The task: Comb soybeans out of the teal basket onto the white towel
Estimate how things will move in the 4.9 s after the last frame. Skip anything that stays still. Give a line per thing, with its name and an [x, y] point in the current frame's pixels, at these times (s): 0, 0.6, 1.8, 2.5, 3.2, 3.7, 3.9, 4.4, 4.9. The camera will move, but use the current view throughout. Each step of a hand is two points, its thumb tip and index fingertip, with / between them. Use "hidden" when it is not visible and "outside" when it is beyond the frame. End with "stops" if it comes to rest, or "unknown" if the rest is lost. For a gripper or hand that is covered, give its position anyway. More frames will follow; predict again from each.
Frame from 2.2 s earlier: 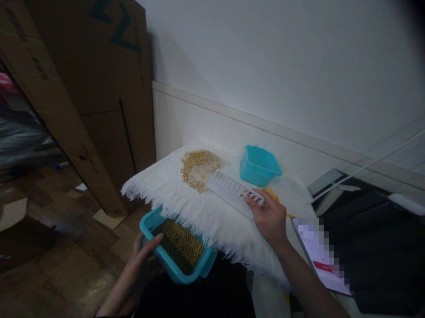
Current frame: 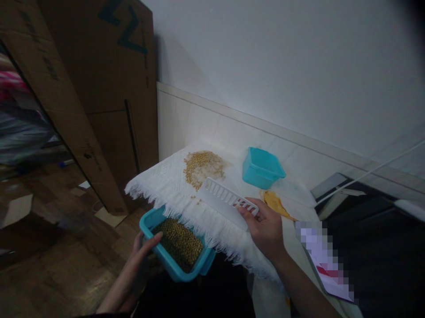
teal basket with soybeans: [178, 245] [176, 243] [176, 244] [176, 244] [177, 244] [176, 243] [175, 242] [173, 241] [170, 239]
white slotted plastic comb: [227, 202] [218, 202] [239, 196] [227, 195] [225, 197] [220, 196] stops
left hand: [169, 233]/[152, 226] [163, 228]/[150, 226] [164, 229]/[151, 225] [163, 229]/[150, 226] [163, 228]/[150, 226] [165, 229]/[150, 225] [162, 229]/[148, 225] [162, 228]/[145, 225] [160, 231]/[144, 224]
right hand: [238, 207]/[236, 204] [229, 209]/[223, 208] [245, 195]/[249, 194] [235, 197]/[236, 195] [233, 200]/[233, 198] [229, 200]/[229, 198] [229, 201]/[229, 199] [225, 199]/[224, 197] [229, 200]/[228, 197]

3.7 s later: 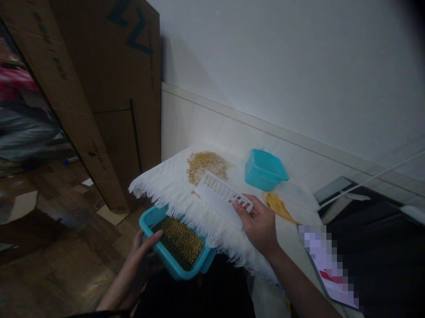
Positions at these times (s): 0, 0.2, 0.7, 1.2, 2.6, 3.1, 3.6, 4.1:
white slotted plastic comb: [223, 197] [223, 196] [220, 196] [222, 195] [231, 193] [229, 193] [222, 193] [214, 194]
right hand: [232, 202]/[232, 199] [233, 203]/[232, 200] [229, 201]/[227, 198] [233, 202]/[231, 199] [239, 198]/[237, 195] [238, 197]/[237, 194] [231, 200]/[230, 196] [225, 199]/[220, 197]

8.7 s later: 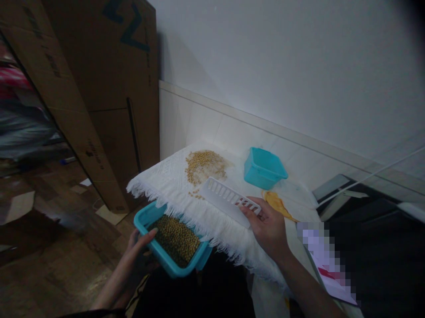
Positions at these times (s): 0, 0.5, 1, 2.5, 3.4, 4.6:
white slotted plastic comb: [230, 201] [230, 205] [230, 205] [226, 205] [219, 197] [219, 197]
left hand: [165, 230]/[148, 223] [165, 229]/[149, 223] [165, 229]/[149, 222] [164, 231]/[147, 223] [162, 227]/[147, 222] [160, 224]/[146, 220]
right hand: [240, 206]/[238, 203] [242, 210]/[239, 208] [241, 210]/[238, 207] [237, 209]/[235, 209] [228, 203]/[227, 199] [229, 203]/[226, 200]

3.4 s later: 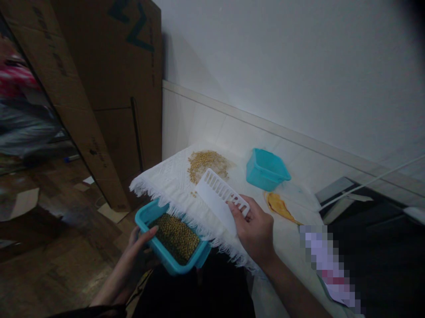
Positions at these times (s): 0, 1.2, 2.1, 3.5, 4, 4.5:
teal basket with soybeans: [174, 238] [172, 236] [171, 235] [167, 233] [165, 230] [162, 227]
white slotted plastic comb: [222, 197] [222, 198] [201, 213] [206, 189] [206, 192] [200, 189]
left hand: [164, 226]/[149, 221] [162, 223]/[148, 219] [156, 221]/[147, 218] [159, 223]/[144, 217] [154, 219]/[141, 217] [147, 213]/[141, 212]
right hand: [231, 203]/[230, 200] [232, 203]/[229, 201] [218, 216]/[211, 213] [217, 195]/[214, 191] [216, 198]/[213, 195] [208, 196]/[204, 191]

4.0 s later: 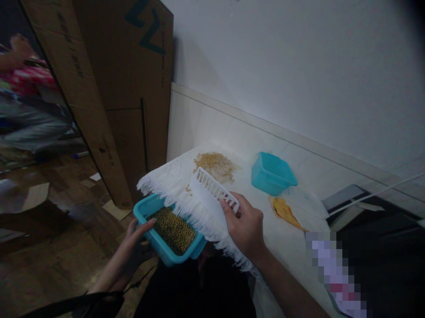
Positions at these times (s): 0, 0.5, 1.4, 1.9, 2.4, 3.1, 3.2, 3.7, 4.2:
white slotted plastic comb: [213, 193] [207, 191] [217, 186] [215, 186] [209, 185] [202, 184] [203, 183] [193, 187] [223, 180]
left hand: [160, 218]/[147, 215] [154, 212]/[147, 211] [154, 214]/[145, 210] [153, 213]/[147, 211] stops
right hand: [223, 200]/[220, 197] [215, 198]/[211, 193] [226, 191]/[225, 185] [223, 192]/[221, 188] [218, 190]/[215, 186] [211, 189]/[206, 184] [211, 190]/[206, 185] [203, 195]/[196, 189] [229, 185]/[230, 180]

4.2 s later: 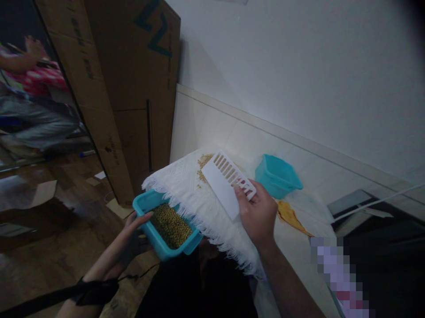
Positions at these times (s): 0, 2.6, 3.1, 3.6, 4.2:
white slotted plastic comb: [227, 182] [230, 187] [223, 185] [220, 186] [220, 191]
right hand: [234, 187]/[235, 182] [239, 191]/[237, 187] [232, 190]/[230, 185] [229, 192]/[227, 187] [229, 196]/[227, 192]

